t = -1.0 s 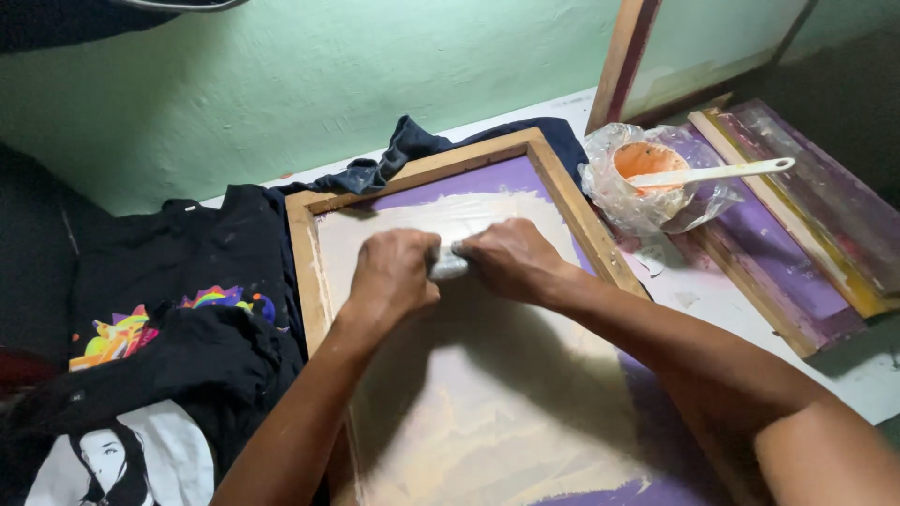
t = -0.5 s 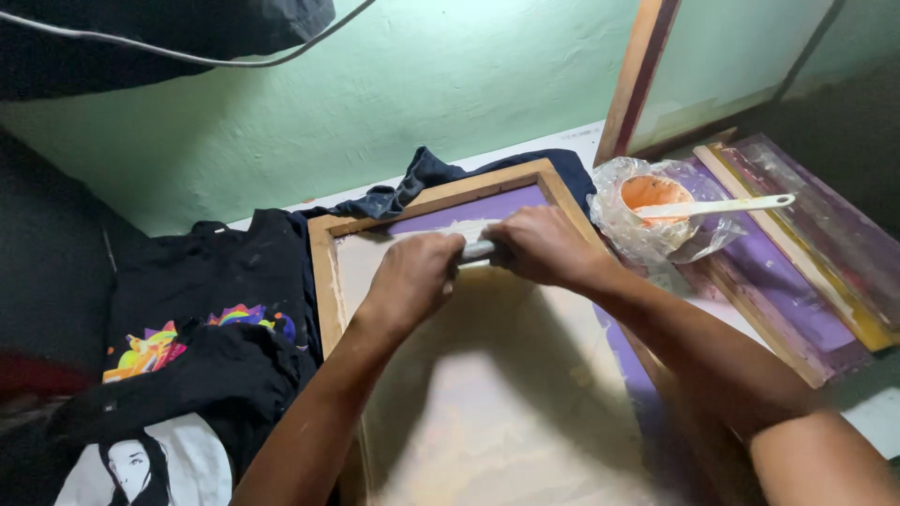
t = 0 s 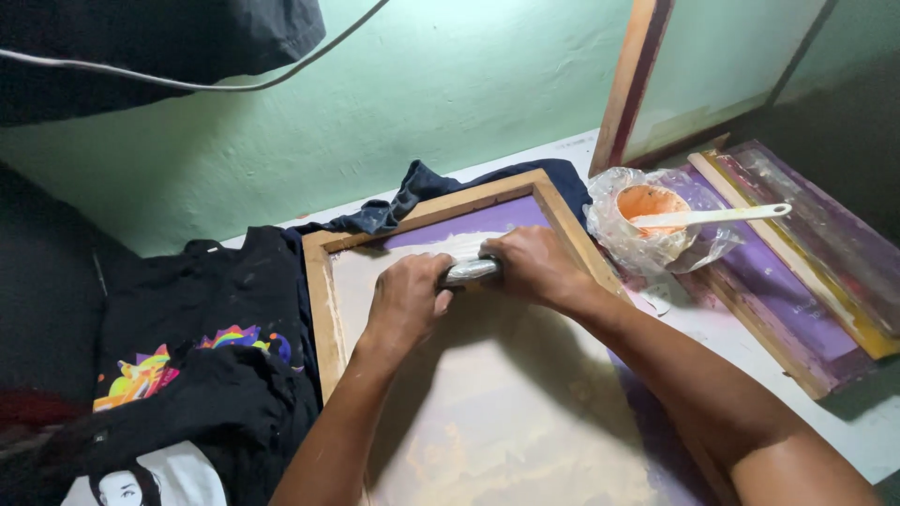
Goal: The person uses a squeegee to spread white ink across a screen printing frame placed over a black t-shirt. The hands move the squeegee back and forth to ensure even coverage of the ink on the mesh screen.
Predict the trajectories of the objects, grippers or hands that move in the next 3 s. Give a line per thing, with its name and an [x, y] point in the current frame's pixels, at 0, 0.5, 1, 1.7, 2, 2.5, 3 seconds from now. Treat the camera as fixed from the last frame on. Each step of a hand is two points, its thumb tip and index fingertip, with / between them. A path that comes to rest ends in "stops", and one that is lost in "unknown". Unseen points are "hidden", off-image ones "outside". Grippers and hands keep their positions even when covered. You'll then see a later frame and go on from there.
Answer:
small squeegee with yellow blade: [470, 271] [466, 299] [470, 279] [492, 353] [478, 249] [517, 384] [414, 323]
left hand: [445, 292]/[446, 272] [439, 314]/[444, 301] [437, 302]/[448, 283] [458, 376]/[462, 362] [451, 256]/[457, 251] [470, 397]/[476, 393] [385, 368]/[395, 344]
right hand: [490, 279]/[492, 261] [493, 306]/[501, 299] [493, 289]/[506, 279] [514, 359]/[530, 350] [498, 261]/[506, 253] [544, 378]/[552, 376] [455, 334]/[442, 319]

